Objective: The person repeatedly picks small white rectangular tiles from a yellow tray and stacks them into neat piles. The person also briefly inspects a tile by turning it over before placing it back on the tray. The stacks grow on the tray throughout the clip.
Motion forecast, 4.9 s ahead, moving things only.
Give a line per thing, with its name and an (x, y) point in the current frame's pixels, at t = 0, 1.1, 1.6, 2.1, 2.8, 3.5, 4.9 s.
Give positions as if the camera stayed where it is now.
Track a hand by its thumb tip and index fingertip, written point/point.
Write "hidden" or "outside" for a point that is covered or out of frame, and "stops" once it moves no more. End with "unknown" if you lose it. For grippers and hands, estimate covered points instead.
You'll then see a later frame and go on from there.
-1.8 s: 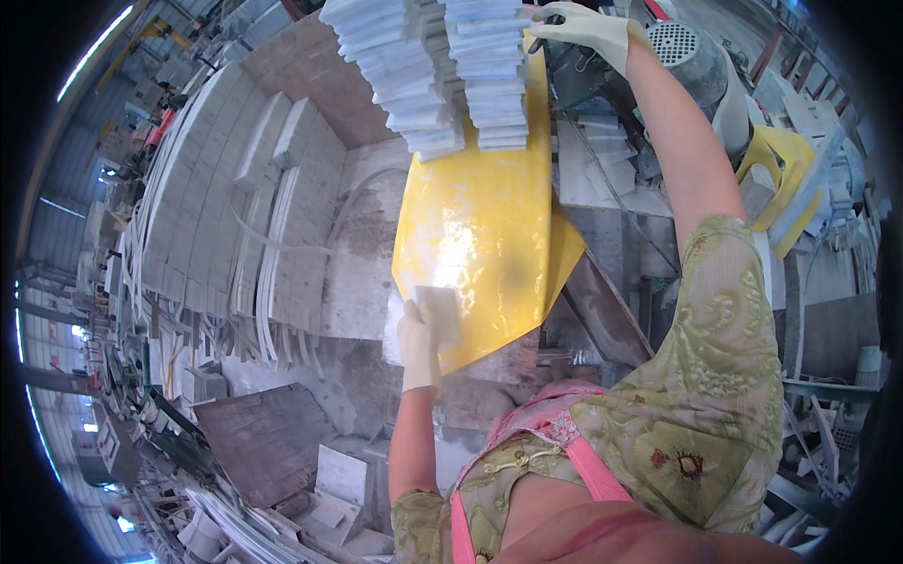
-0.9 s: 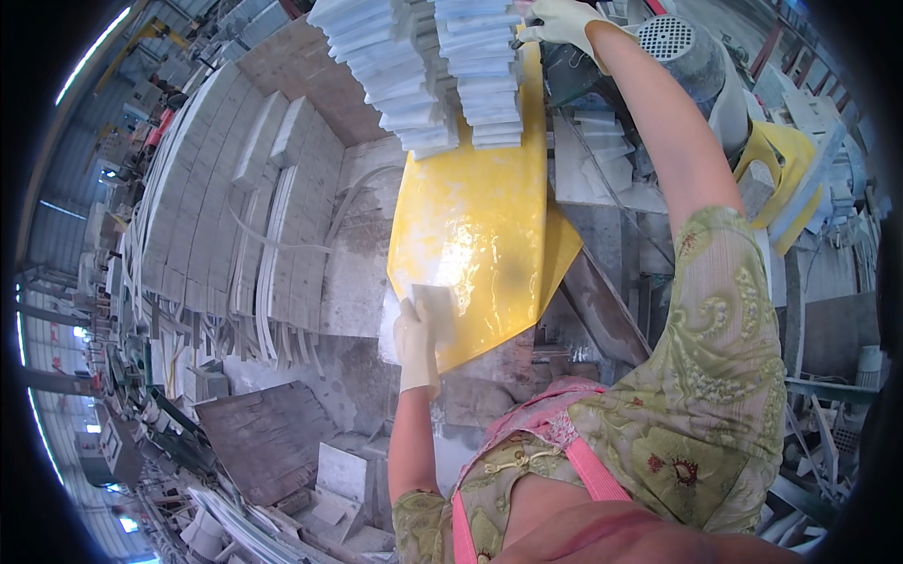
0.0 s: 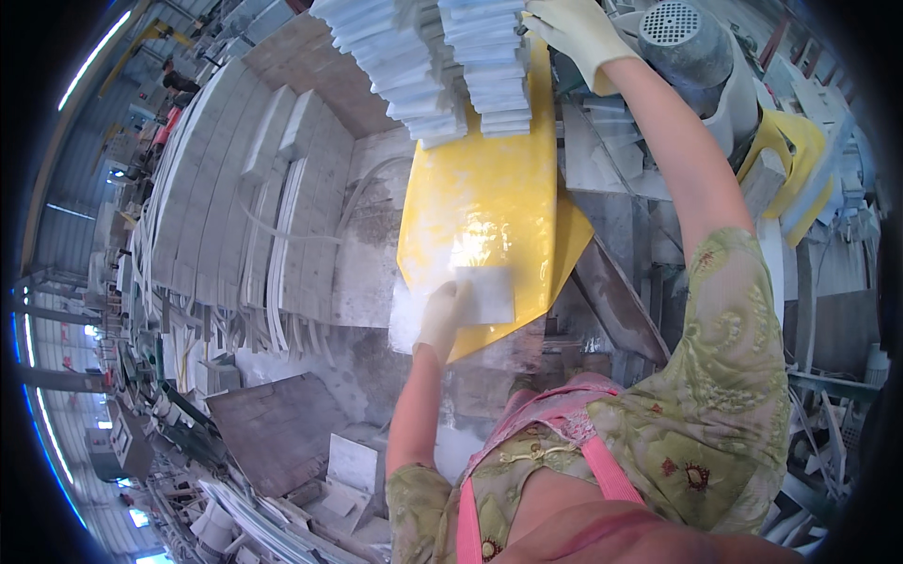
left hand: (468, 285)/(466, 288) (452, 22)/(446, 29) (457, 53)/(453, 58) (410, 217)/(411, 207) (426, 268)/(416, 259) (437, 302)/(426, 285) (443, 293)/(436, 277)
right hand: (529, 17)/(537, 5) (502, 54)/(516, 48) (551, 6)/outside (534, 3)/(555, 7) outside outside (578, 214)/(568, 211)

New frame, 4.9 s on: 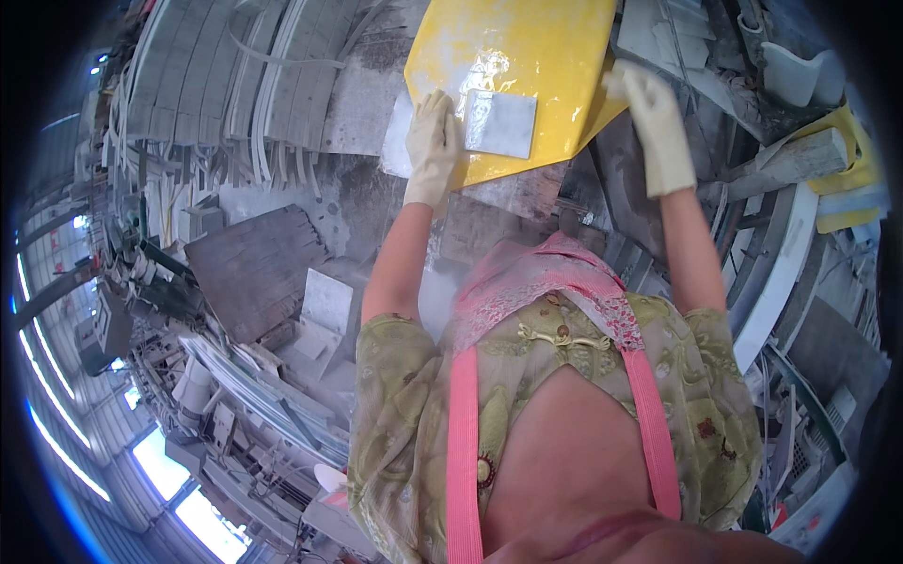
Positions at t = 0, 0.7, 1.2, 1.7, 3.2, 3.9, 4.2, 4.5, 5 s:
small white marble tiles: (499, 124) (504, 115) (514, 120) (509, 117) (516, 114) (522, 108) (511, 101) (518, 93) (522, 94)
left hand: (451, 117)/(447, 98) (518, 128)/(458, 84) (512, 79)/(506, 96) (500, 83)/(494, 77) (518, 91)/(514, 91) (526, 95)/(518, 110) (538, 106)/(505, 93) stops
right hand: (630, 71)/(617, 66) (681, 179)/(669, 171) (703, 226)/(693, 215) (722, 324)/(722, 307) (741, 341)/(760, 335) (518, 113)/(521, 85) (543, 151)/(547, 116) (742, 252)/(751, 242) (743, 311)/(759, 320)

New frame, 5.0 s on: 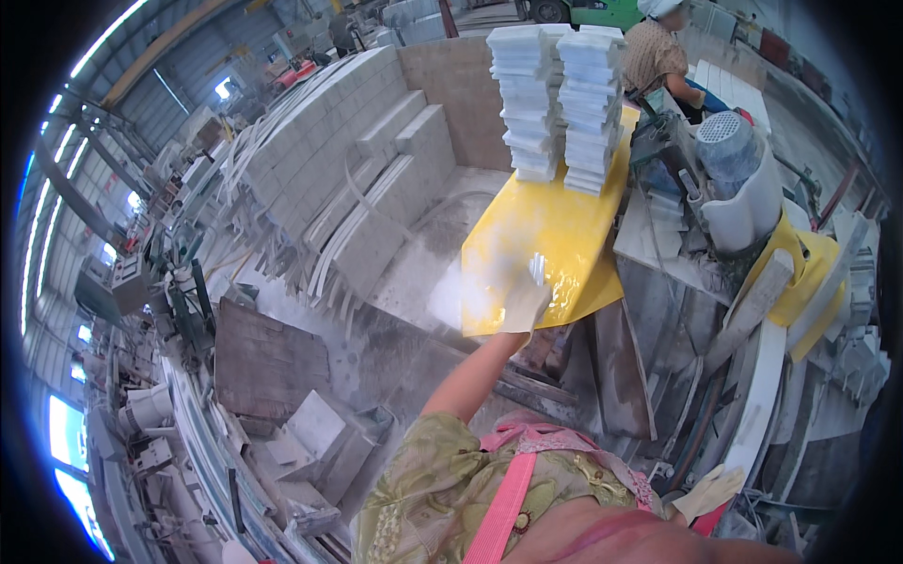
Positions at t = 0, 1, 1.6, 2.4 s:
right hand: (725, 465)/(743, 467) (724, 472)/(739, 478) (727, 479)/(736, 485) (719, 484)/(731, 493)

